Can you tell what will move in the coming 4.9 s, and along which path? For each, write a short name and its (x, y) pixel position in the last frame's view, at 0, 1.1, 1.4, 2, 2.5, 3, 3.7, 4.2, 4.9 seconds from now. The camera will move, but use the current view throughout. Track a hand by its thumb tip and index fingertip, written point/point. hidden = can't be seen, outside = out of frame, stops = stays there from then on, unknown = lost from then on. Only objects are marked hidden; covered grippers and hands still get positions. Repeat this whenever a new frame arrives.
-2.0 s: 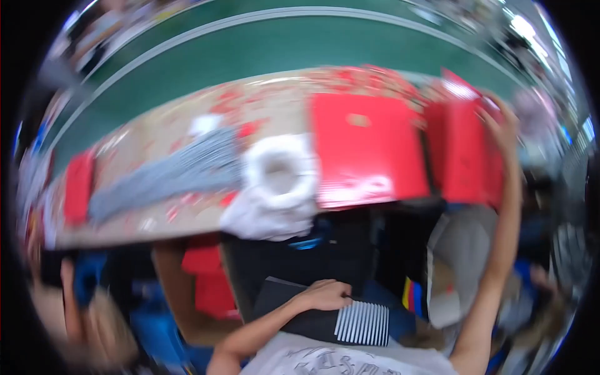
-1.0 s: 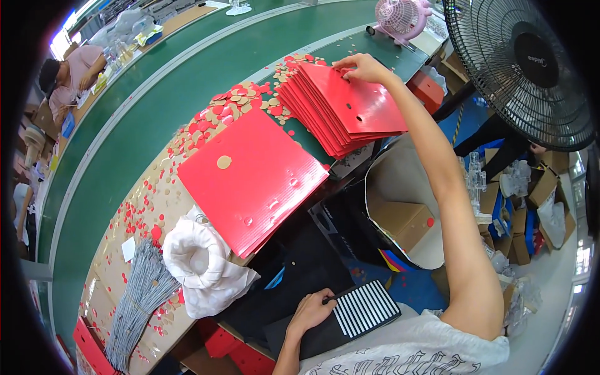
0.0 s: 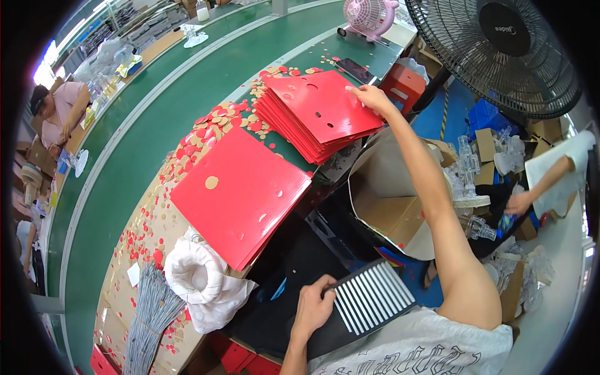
black sheet with white-striped adhesive pad rows: (342, 309) (351, 187) (348, 187) (360, 192) (362, 189) (362, 188) (362, 187) (362, 188) (373, 185)
glossy red cardboard sheet: (323, 105) (318, 107) (314, 108) (323, 105) (318, 107) (373, 57) (339, 102) (320, 104) (317, 103)
left hand: (330, 290)/(334, 284) (326, 132)/(286, 125) (316, 134)/(282, 128) (326, 144)/(289, 129) (328, 143)/(303, 139) (327, 144)/(293, 131) (325, 142)/(292, 129) (328, 143)/(283, 132) (341, 143)/(294, 131)
right hand: (343, 89)/(356, 95) (344, 95)/(354, 91) (337, 91)/(346, 95) (343, 92)/(352, 100) (336, 89)/(348, 100) (378, 77)/(369, 77) (361, 84)/(366, 95) (339, 85)/(348, 87) (327, 86)/(335, 83)

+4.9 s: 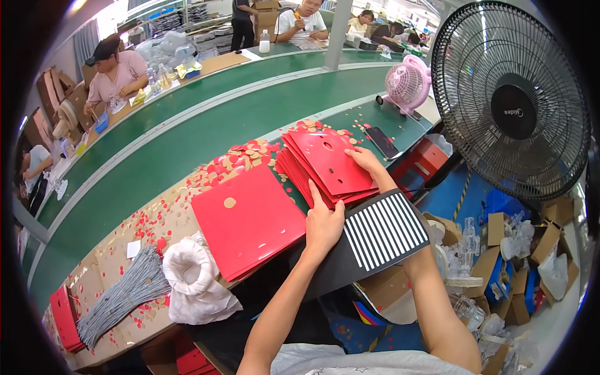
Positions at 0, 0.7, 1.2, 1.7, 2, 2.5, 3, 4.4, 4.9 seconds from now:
black sheet with white-striped adhesive pad rows: (361, 246) (338, 305) (263, 316) (224, 312) (225, 306) (230, 301) (258, 318) (264, 314) (266, 311)
glossy red cardboard sheet: (333, 162) (315, 160) (326, 163) stops
left hand: (341, 202)/(304, 183) (314, 249)/(295, 222) (235, 260)/(237, 280) (190, 289)/(197, 293) (188, 282)/(195, 282) (188, 276)/(197, 277) (249, 282)/(218, 256) (249, 286)/(233, 256) (247, 287)/(234, 256)
right hand: (344, 149)/(353, 147) (336, 140)/(340, 147) (287, 306)/(259, 282) (269, 326)/(251, 322) (258, 327)/(252, 319) (260, 326)/(258, 320) (222, 239)/(222, 233) (238, 210)/(234, 200) (234, 214)/(229, 203)

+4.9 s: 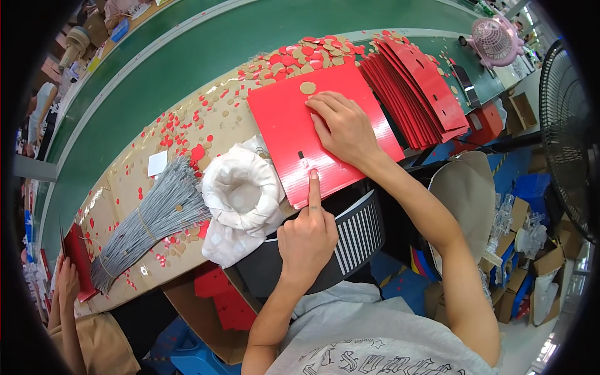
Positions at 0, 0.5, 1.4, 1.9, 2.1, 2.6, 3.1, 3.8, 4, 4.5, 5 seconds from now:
black sheet with white-striped adhesive pad rows: (337, 246) (341, 243) (335, 247) (335, 245) (337, 243) (338, 240) (336, 239) (349, 253) (353, 268) (359, 288) (355, 286)
glossy red cardboard sheet: (321, 131) (321, 131) (321, 131) (328, 133) (328, 132) (328, 130) (324, 123) (323, 97) (351, 26) (479, 60) (426, 83)
small black adhesive pad: (301, 155) (301, 155) (301, 155) (301, 155) (301, 155) (301, 155) (298, 152) (309, 142) (364, 50) (485, 70) (432, 96)
left hand: (316, 211)/(310, 171) (322, 209)/(310, 170) (319, 209)/(312, 170) (317, 205)/(312, 169) (317, 206)/(313, 169) (322, 202)/(310, 169) (321, 201)/(308, 168) (322, 219)/(323, 182) (337, 234)/(345, 204) (374, 247)/(366, 247) (370, 245)/(362, 247)
right hand: (315, 116)/(310, 101) (315, 116)/(312, 96) (317, 92)/(310, 80) (315, 96)/(309, 80) (315, 97)/(309, 79) (314, 95)/(308, 68) (310, 84)/(305, 62) (312, 25)/(310, 7) outside (468, 28)/(458, 11) (417, 55)/(400, 40)

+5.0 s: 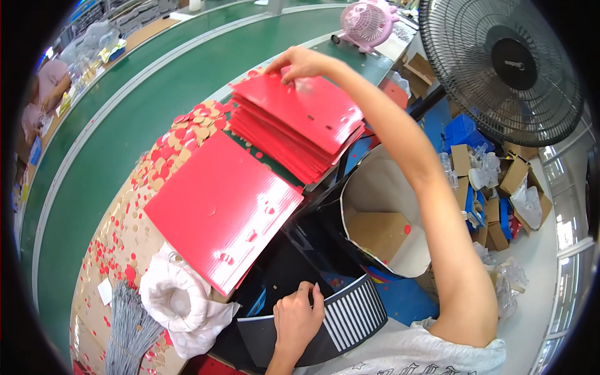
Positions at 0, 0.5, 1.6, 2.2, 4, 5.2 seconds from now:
black sheet with white-striped adhesive pad rows: (324, 328) (310, 323) (284, 329) (291, 327) (297, 328) (284, 323)
small black adhesive pad: hidden hidden hidden hidden (278, 288) (213, 242)
left hand: (317, 288)/(312, 292) (295, 286)/(291, 306) (262, 302)/(255, 278) (275, 296)/(261, 270) (268, 288)/(251, 276) (259, 282)/(230, 253)
right hand: (285, 82)/(265, 74) (270, 131)/(246, 115) (295, 299)/(277, 300) (299, 298)/(295, 293) (292, 286)/(282, 282) (217, 238)/(215, 234)

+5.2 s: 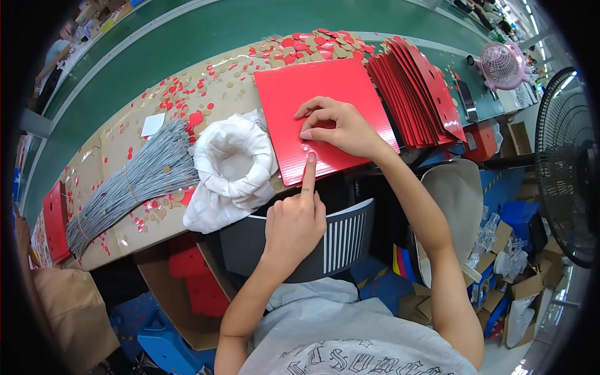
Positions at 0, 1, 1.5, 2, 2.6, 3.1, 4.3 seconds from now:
black sheet with white-striped adhesive pad rows: (309, 248) (309, 247) (308, 244) (313, 241) (313, 239) (310, 233) (308, 239)
right hand: (306, 136)/(304, 133) (303, 139)/(302, 134) (303, 135)/(303, 117) (329, 116)/(324, 97) (317, 97)/(319, 86) (324, 89)/(319, 77) (323, 74)/(321, 48)

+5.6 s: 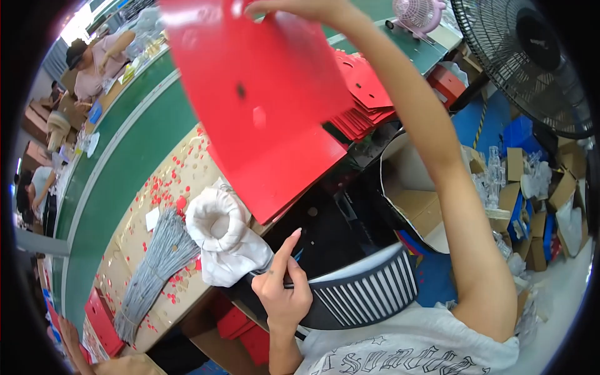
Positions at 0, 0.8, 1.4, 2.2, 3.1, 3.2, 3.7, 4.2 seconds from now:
black sheet with white-striped adhesive pad rows: (330, 298) (325, 280) (297, 267) (305, 273) (306, 269) (313, 269) (307, 264) (303, 265)
glossy red cardboard sheet: (253, 70) (358, 80) (340, 99) stops
small black adhesive pad: (241, 91) (359, 86) hidden hidden hidden hidden hidden hidden
left hand: (289, 262)/(293, 232) (297, 249)/(304, 232) (263, 225)/(260, 214) (275, 228)/(266, 218) (288, 220)/(258, 195) (291, 218)/(270, 195) stops
right hand: (250, 8)/outside (349, 62)/(333, 52) (321, 255)/(303, 249) (315, 260)/(304, 252) (318, 252)/(315, 244) (312, 234)/(312, 226) (260, 177)/(261, 172) (263, 179)/(265, 173)

